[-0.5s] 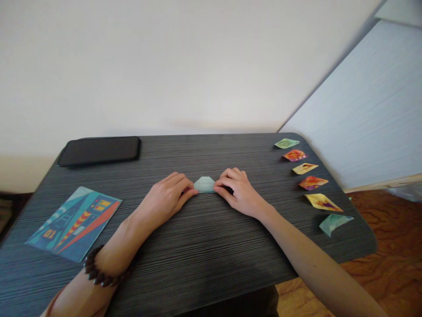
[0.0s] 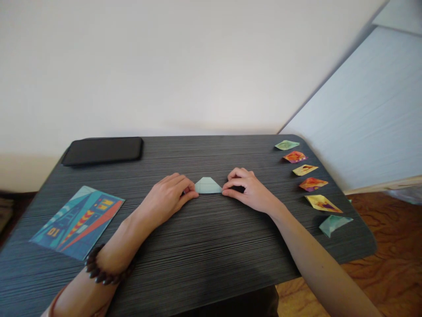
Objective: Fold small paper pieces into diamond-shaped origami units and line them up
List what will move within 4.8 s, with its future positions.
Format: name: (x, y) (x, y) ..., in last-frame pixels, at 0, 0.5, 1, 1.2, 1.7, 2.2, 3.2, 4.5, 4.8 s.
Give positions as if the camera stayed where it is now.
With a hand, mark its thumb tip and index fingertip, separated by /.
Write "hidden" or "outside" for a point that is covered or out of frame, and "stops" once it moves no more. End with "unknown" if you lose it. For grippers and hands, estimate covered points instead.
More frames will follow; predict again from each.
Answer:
left hand: (197, 195)/(192, 193) (196, 192)/(191, 193) (196, 191)/(189, 190) (196, 190)/(188, 189) (195, 190)/(189, 190) (194, 188)/(190, 181) (192, 191)/(204, 193) (200, 190)/(203, 183) (197, 191)/(202, 183)
right hand: (224, 193)/(222, 192) (226, 189)/(226, 192) (224, 188)/(227, 189) (224, 186)/(226, 189) (224, 185)/(226, 188) (223, 185)/(226, 185) (215, 189)/(215, 188) (214, 189)/(215, 188) (216, 187)/(215, 184)

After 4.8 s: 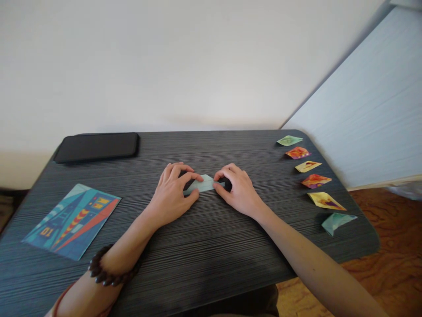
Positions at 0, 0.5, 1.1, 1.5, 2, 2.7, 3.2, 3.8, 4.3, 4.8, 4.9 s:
left hand: (196, 189)/(201, 181) (184, 191)/(200, 183) (200, 190)/(198, 182) (191, 189)/(199, 181) (178, 193)/(199, 180) (197, 182)/(198, 177) (199, 183)/(202, 184) (204, 190)/(204, 187) (199, 182)/(200, 180) (202, 186)/(202, 183) (202, 186)/(203, 183)

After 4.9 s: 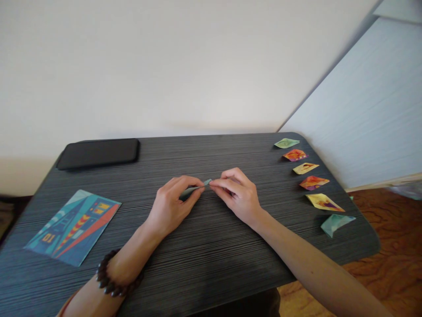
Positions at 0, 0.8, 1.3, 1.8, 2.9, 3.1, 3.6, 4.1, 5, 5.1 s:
light teal folded origami paper: (206, 183) (207, 188) (208, 186) (207, 187) (188, 210) (187, 210) (187, 207) (190, 198) stops
left hand: (201, 190)/(202, 187) (203, 193)/(204, 190) (202, 193)/(207, 190) (201, 193)/(204, 191) (206, 196)/(206, 201) (205, 194)/(206, 202) (206, 197)/(206, 202) (205, 198)/(207, 200) (206, 197)/(207, 200) (205, 195)/(206, 197)
right hand: (216, 188)/(210, 185) (214, 190)/(209, 189) (213, 189)/(214, 188) (212, 192)/(213, 185) (213, 198)/(209, 195) (214, 199)/(209, 197) (211, 202)/(211, 196) (213, 200)/(213, 202) (211, 198)/(212, 199) (212, 197)/(213, 199)

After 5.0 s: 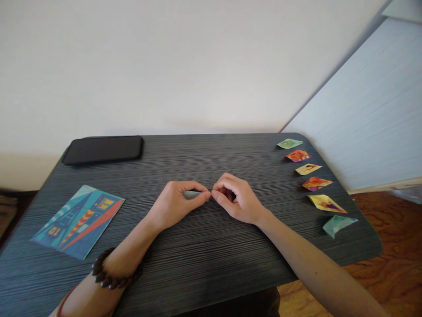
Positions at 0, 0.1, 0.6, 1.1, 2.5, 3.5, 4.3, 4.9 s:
light teal folded origami paper: (192, 195) (192, 194) (210, 183) (210, 185) (209, 185) (207, 175) (210, 176) (212, 177)
left hand: (209, 195)/(210, 198) (208, 193)/(209, 194) (207, 191)/(203, 184) (203, 186)/(196, 183) (199, 184)/(194, 175) (185, 178)/(188, 175) (191, 173)/(190, 174) (197, 182)/(194, 181)
right hand: (214, 195)/(215, 197) (215, 195)/(216, 197) (216, 189)/(215, 186) (216, 193)/(215, 192) (216, 190)/(215, 189) (218, 192)/(220, 174) (230, 176)/(225, 173) (237, 167)/(230, 171)

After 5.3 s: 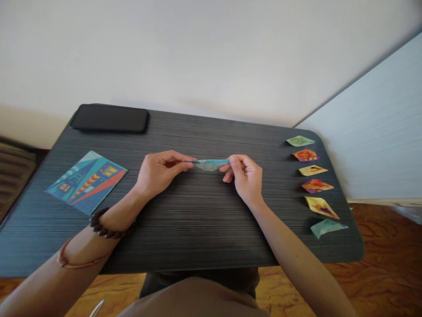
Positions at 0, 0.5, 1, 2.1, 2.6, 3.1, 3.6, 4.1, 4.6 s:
light teal folded origami paper: (211, 165) (210, 164) (204, 156) (208, 169) (204, 175) (204, 179) stops
left hand: (193, 163)/(191, 162) (192, 163)/(187, 166) (191, 156)/(192, 150) (203, 169)/(207, 157) (200, 174)/(204, 162) (196, 176)/(188, 184) (199, 175)/(202, 166) stops
right hand: (232, 158)/(227, 161) (233, 157)/(229, 161) (224, 168)/(223, 164) (212, 179)/(216, 183) (209, 179)/(215, 189) (209, 178)/(216, 186) (214, 177)/(208, 169) (216, 177)/(210, 170) (217, 173)/(212, 165)

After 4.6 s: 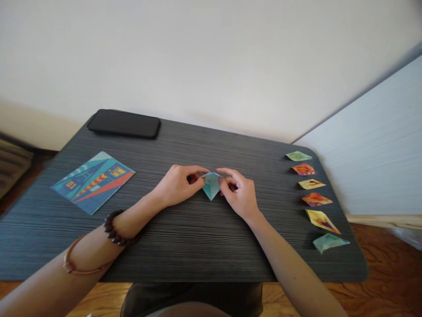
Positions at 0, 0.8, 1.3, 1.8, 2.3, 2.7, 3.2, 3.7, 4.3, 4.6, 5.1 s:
left hand: (205, 178)/(210, 174) (204, 180)/(211, 163) (208, 178)/(211, 170) (207, 182)/(213, 174) (209, 179)/(214, 171) (210, 181)/(213, 175) (212, 180)/(214, 172) (211, 180)/(212, 174) (211, 179)/(212, 175) (211, 179)/(211, 177) (211, 176)/(208, 172)
right hand: (222, 180)/(217, 172) (224, 185)/(211, 178) (224, 187)/(210, 178) (217, 185)/(218, 174) (214, 186)/(216, 189) (216, 185)/(219, 188) (216, 185)/(218, 175) (218, 183)/(216, 178) (217, 181)/(215, 179) (218, 180)/(214, 179) (217, 181)/(220, 179)

